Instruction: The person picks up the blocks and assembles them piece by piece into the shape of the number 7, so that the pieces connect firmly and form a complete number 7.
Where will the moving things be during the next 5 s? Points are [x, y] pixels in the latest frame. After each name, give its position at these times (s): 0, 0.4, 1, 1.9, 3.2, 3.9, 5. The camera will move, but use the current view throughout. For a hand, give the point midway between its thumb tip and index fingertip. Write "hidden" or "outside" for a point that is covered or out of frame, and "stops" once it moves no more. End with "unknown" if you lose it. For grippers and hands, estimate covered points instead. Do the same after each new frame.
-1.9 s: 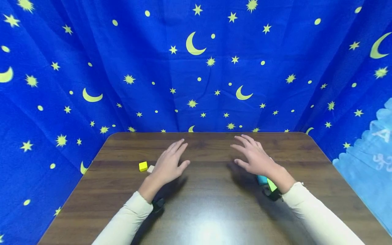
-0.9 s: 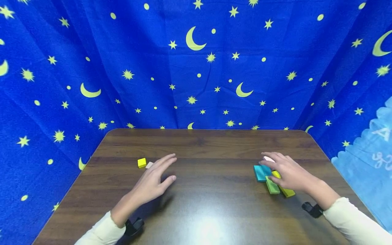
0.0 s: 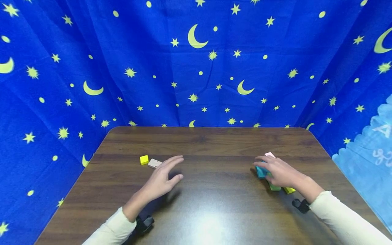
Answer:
teal rectangular block: [261, 172] [261, 172] [261, 172] [261, 172] [262, 170] [260, 171] [248, 177]
left hand: [182, 168] [192, 169] [237, 166] [260, 169] [261, 171] [259, 172] [248, 178]
right hand: [258, 171] [260, 171] [271, 173] [271, 180] stops

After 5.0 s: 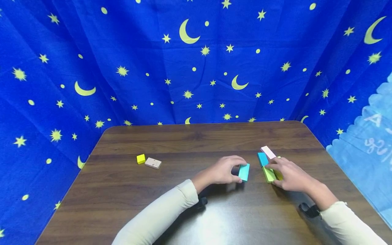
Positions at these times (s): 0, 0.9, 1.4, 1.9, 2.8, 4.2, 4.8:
teal rectangular block: [244, 172] [220, 193] [208, 197] stops
light green rectangular block: [269, 175] [269, 175] [269, 175] [269, 175] [265, 175] [234, 165] [220, 173]
left hand: [244, 173] [220, 193] [207, 199] stops
right hand: [268, 175] [268, 176] [268, 176] [266, 178] [262, 174] [231, 165] [217, 173]

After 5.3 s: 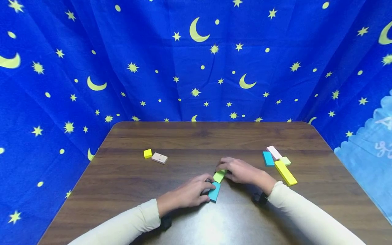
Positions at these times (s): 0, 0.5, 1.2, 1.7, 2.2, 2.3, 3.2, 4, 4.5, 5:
right hand: [218, 174] [216, 174] [216, 172] [219, 176] [216, 178] [216, 179] [226, 173] [272, 146] [268, 157] [261, 158]

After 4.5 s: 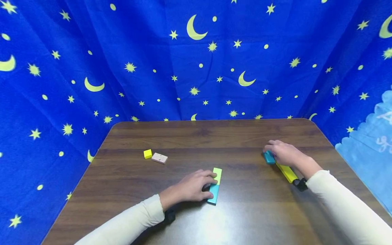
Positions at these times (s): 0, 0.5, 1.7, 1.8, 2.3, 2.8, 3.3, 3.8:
teal rectangular block: [269, 157] [262, 158] [244, 152] [242, 151] [228, 151] [222, 159] [220, 164] [220, 165]
right hand: [268, 155] [261, 156] [244, 150] [241, 150] [227, 151] [221, 158] [217, 165] [217, 165]

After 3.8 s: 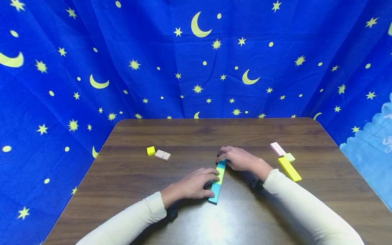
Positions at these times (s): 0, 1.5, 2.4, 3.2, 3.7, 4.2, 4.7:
long yellow block: [290, 169] [290, 169] [290, 169] [290, 169] [289, 170] [282, 170] [279, 169]
right hand: [220, 163] [220, 162] [218, 166] [283, 151] [287, 163] [279, 170] [276, 171]

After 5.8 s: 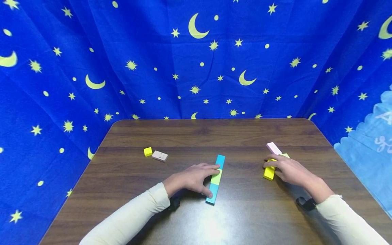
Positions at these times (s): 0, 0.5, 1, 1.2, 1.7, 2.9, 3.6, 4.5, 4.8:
long yellow block: [270, 168] [265, 164] [248, 152] [241, 148] [225, 147] stops
right hand: [268, 168] [263, 165] [247, 153] [239, 149] [223, 146] [220, 147] [255, 132] [282, 157] [282, 161]

